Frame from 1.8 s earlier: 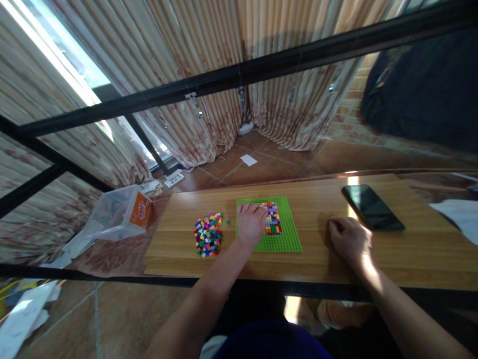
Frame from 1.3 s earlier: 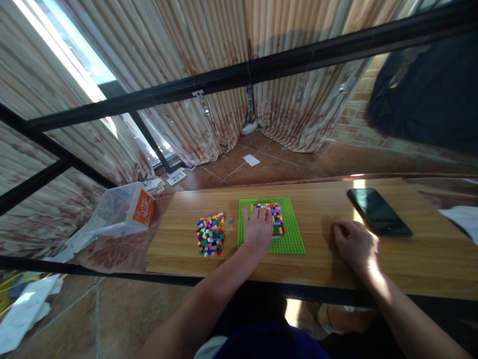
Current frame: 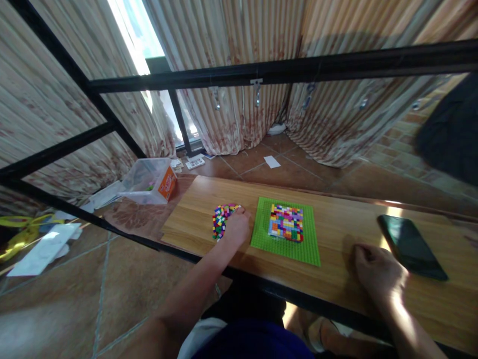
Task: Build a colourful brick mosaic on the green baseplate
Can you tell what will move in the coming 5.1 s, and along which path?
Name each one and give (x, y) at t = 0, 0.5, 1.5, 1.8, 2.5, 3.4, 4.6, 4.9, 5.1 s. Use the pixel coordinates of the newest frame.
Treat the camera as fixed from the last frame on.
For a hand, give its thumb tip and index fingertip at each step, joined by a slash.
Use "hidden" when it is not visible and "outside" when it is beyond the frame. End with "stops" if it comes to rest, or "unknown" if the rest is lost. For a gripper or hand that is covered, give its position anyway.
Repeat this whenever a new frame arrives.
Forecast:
left hand: (243, 220)/(249, 222) (275, 220)/(281, 221) (283, 219)/(288, 221) (281, 222)/(288, 218) (261, 218)/(264, 210) (240, 220)/(248, 215) (280, 219)/(285, 218) (289, 219)/(291, 222) (288, 219)/(291, 221)

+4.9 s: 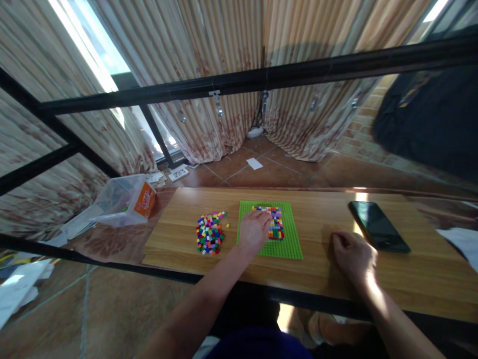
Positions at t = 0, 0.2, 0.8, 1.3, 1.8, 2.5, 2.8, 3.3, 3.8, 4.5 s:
left hand: (270, 220)/(273, 222) (270, 220)/(273, 221) (268, 220)/(270, 220) (267, 221)/(271, 220) (267, 224)/(271, 219) (264, 227)/(271, 219) (234, 225)/(244, 211) (229, 226)/(231, 229) (258, 221)/(264, 222) (272, 219)/(275, 221)

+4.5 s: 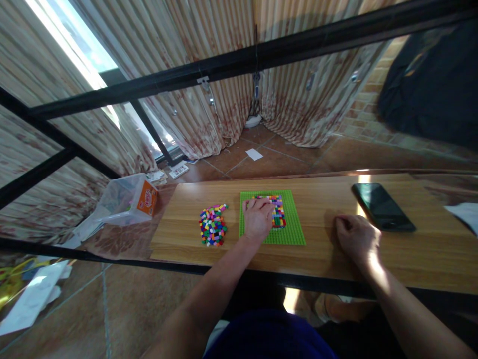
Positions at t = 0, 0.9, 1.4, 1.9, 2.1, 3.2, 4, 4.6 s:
left hand: (273, 208)/(276, 210) (276, 216)/(274, 206) (276, 219)/(276, 207) (254, 236)/(255, 222) (255, 236)/(257, 221) (276, 229)/(271, 207) stops

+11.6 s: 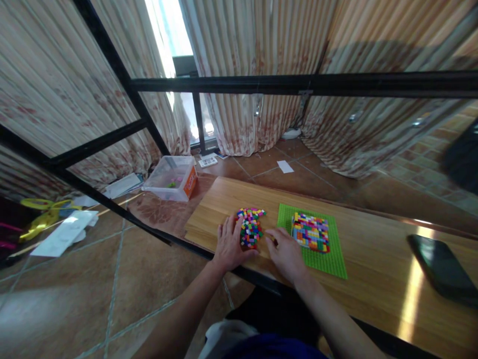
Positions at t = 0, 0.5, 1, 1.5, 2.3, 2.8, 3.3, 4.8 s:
left hand: (254, 252)/(241, 218) (259, 242)/(246, 211) (248, 225)/(240, 209) (255, 211)/(259, 211) (254, 250)/(247, 214) (266, 242)/(255, 212) (259, 232)/(252, 212) (261, 236)/(260, 225)
right hand: (268, 238)/(262, 236) (262, 233)/(258, 235) (261, 233)/(259, 230) (260, 237)/(257, 227) (272, 222)/(259, 210) (266, 220)/(258, 219) (264, 222)/(257, 220) (271, 233)/(269, 231)

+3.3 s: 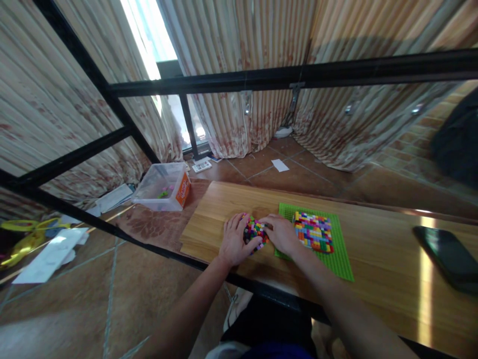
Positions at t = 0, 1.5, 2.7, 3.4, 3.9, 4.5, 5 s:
small pale brick: hidden (272, 237) (327, 253) (320, 222) (320, 225) (320, 226) hidden
left hand: (260, 238)/(251, 217) (263, 243)/(261, 231) (305, 263)/(310, 264) (290, 259)/(294, 260) (291, 261)/(296, 261) (292, 261)/(297, 262) (292, 260)/(294, 259)
right hand: (264, 227)/(257, 224) (274, 239)/(270, 237) (331, 254)/(323, 255) (322, 223)/(320, 224) (320, 222)/(320, 224) (318, 222)/(321, 227) (339, 229)/(334, 232)

